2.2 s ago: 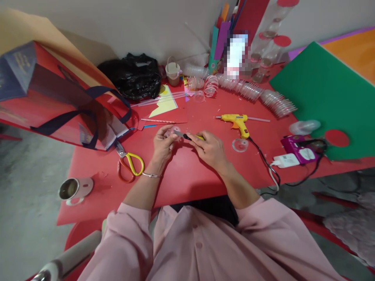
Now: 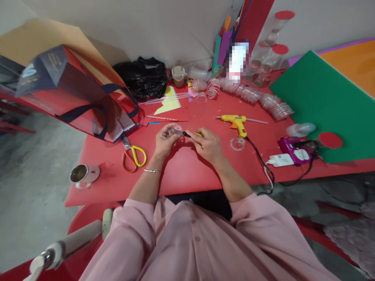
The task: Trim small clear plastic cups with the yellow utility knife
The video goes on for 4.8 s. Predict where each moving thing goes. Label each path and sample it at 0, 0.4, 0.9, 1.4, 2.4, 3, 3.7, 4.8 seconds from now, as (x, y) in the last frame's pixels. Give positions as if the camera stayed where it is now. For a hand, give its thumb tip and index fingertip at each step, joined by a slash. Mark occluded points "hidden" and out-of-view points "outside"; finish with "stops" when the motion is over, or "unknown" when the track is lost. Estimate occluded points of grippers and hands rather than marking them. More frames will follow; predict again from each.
left hand: (181, 135)/(176, 126) (181, 134)/(176, 126) (178, 131)/(169, 121) (178, 131)/(168, 122) (176, 130)/(168, 125) (179, 129)/(168, 124) (178, 135)/(180, 125) (176, 130)/(172, 121)

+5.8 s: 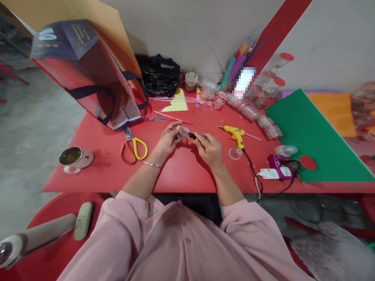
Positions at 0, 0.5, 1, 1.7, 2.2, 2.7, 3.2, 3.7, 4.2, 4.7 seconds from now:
yellow utility knife: (197, 139) (200, 141) (207, 140) (204, 135) (198, 135) stops
small clear plastic cup: (183, 133) (187, 137) (196, 137) (184, 128) stops
left hand: (181, 127)/(180, 123) (186, 131)/(184, 128) (194, 136)/(192, 139) (179, 124)/(178, 129) (179, 124)/(178, 128) (181, 126)/(178, 128) (182, 127)/(178, 129) (183, 132)/(175, 132) (183, 129)/(177, 130) (184, 129)/(178, 129)

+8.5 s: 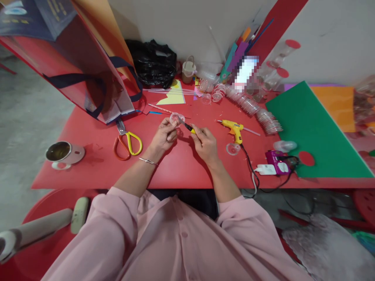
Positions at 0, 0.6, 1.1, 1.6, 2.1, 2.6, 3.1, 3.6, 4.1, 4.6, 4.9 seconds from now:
yellow utility knife: (193, 131) (193, 131) (194, 131) (193, 131) (194, 130) (195, 130) (196, 129) (203, 126) (201, 132) (199, 130) (196, 131)
small clear plastic cup: (177, 119) (177, 119) (177, 119) (177, 120) (175, 119) (175, 120) (175, 120) (173, 119) (188, 131) (185, 127) (175, 119)
left hand: (178, 122)/(172, 124) (177, 122)/(171, 124) (178, 122)/(172, 124) (177, 123)/(171, 124) (173, 122)/(171, 121) (173, 122)/(171, 121) (173, 122)/(171, 121) (171, 120)/(169, 121) (185, 127)/(183, 130) (186, 126)/(187, 127) (174, 116)/(175, 122)
right hand: (193, 135)/(191, 125) (194, 135)/(191, 124) (194, 135)/(192, 125) (194, 135)/(192, 124) (195, 134)/(192, 124) (195, 134)/(193, 123) (197, 133)/(195, 122) (202, 130)/(202, 120) (191, 136)/(194, 128) (195, 132)/(193, 131) (196, 134)/(194, 126)

